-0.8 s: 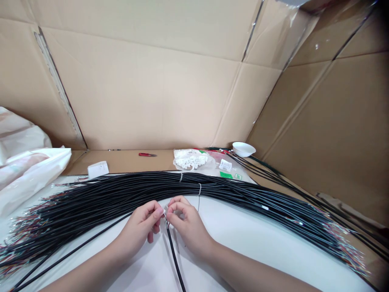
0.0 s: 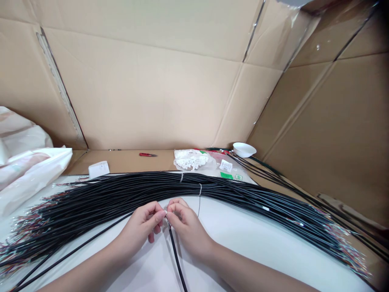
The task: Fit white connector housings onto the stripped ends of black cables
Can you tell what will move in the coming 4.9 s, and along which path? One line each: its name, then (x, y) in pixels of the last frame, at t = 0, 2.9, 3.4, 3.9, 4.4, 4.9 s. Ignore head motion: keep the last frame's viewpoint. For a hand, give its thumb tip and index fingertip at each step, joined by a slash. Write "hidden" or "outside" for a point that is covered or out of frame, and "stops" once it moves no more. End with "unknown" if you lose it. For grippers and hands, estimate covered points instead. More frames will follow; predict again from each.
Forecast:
black cable with stripped end: (177, 258) hidden (169, 230) (171, 237) (172, 246) (179, 248)
small white connector housing: (165, 213) hidden (163, 209) (161, 205) (159, 201) (159, 202)

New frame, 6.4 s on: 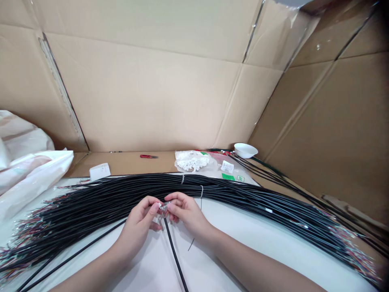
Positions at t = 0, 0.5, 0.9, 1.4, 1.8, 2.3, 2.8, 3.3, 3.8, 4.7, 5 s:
left hand: (160, 203)/(164, 207) (158, 201)/(161, 207) (158, 201)/(161, 208) (158, 202)/(162, 208) (158, 201)/(162, 208) (158, 201)/(161, 207) (161, 205)/(166, 206) (160, 202)/(162, 211) (162, 203)/(160, 217) stops
right hand: (166, 205)/(166, 201) (166, 206)/(166, 202) (165, 206)/(167, 203) (166, 206)/(169, 206) (168, 210)/(166, 208) (163, 208)/(165, 211) (164, 206)/(167, 210) (163, 210)/(165, 213) (165, 214)/(167, 221) stops

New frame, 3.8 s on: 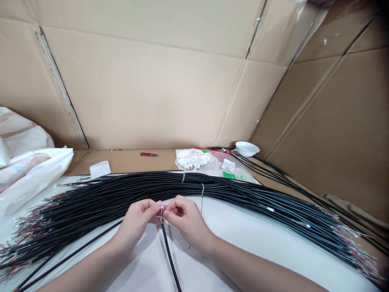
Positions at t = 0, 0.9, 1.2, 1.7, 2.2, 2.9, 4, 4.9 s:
black cable with stripped end: (170, 256) (170, 257) (171, 257) (172, 258) (172, 258) (175, 257) (174, 253) (182, 252)
left hand: (163, 201)/(161, 216) (163, 202)/(161, 215) (163, 202)/(162, 215) (164, 205)/(163, 215) (163, 206)/(162, 217) (163, 205)/(165, 215) (160, 199)/(166, 204) (161, 202)/(160, 200)
right hand: (166, 213)/(168, 219) (167, 213)/(168, 220) (167, 212)/(168, 219) (168, 212)/(168, 220) (168, 212)/(167, 220) (168, 210)/(168, 218) (165, 207)/(166, 200) (167, 201)/(173, 195)

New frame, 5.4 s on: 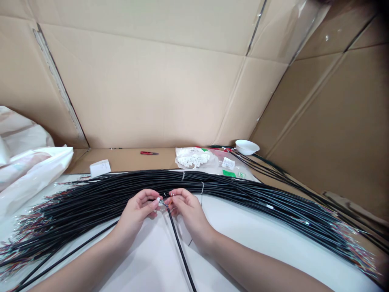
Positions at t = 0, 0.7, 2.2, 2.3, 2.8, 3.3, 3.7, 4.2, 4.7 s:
left hand: (161, 200)/(160, 196) (159, 199)/(159, 197) (161, 200)/(159, 197) (160, 200)/(159, 197) (162, 201)/(161, 199) (163, 202)/(162, 201) (163, 202)/(162, 200) (164, 204)/(166, 203) (163, 205)/(167, 204)
right hand: (173, 196)/(172, 195) (171, 197)/(174, 197) (170, 202)/(175, 195) (170, 202)/(176, 195) (171, 203)/(167, 200) (169, 199)/(169, 204) (170, 204)/(170, 210) (167, 207)/(167, 213) (169, 206)/(168, 208)

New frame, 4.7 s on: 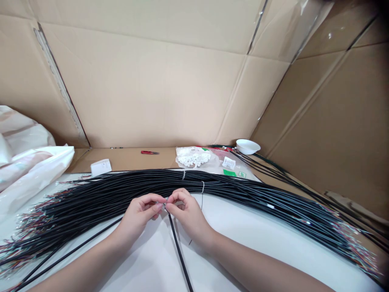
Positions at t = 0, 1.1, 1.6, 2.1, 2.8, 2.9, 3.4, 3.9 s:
left hand: (164, 204)/(167, 203) (164, 204)/(164, 200) (163, 205)/(163, 200) (161, 202)/(161, 199) (159, 198)/(159, 196) stops
right hand: (169, 205)/(169, 207) (169, 207)/(168, 214) (169, 206)/(168, 213) (176, 197)/(174, 196) (171, 198)/(175, 192) (171, 198)/(177, 193) (170, 201)/(171, 206) (173, 202)/(175, 200)

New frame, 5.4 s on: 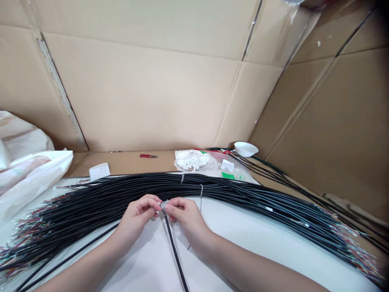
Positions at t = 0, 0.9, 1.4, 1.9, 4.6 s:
left hand: (161, 206)/(162, 213) (161, 204)/(152, 202) (161, 204)/(153, 203) (162, 205)/(154, 207) (163, 207)/(165, 207)
right hand: (165, 206)/(166, 209) (165, 212)/(166, 217) stops

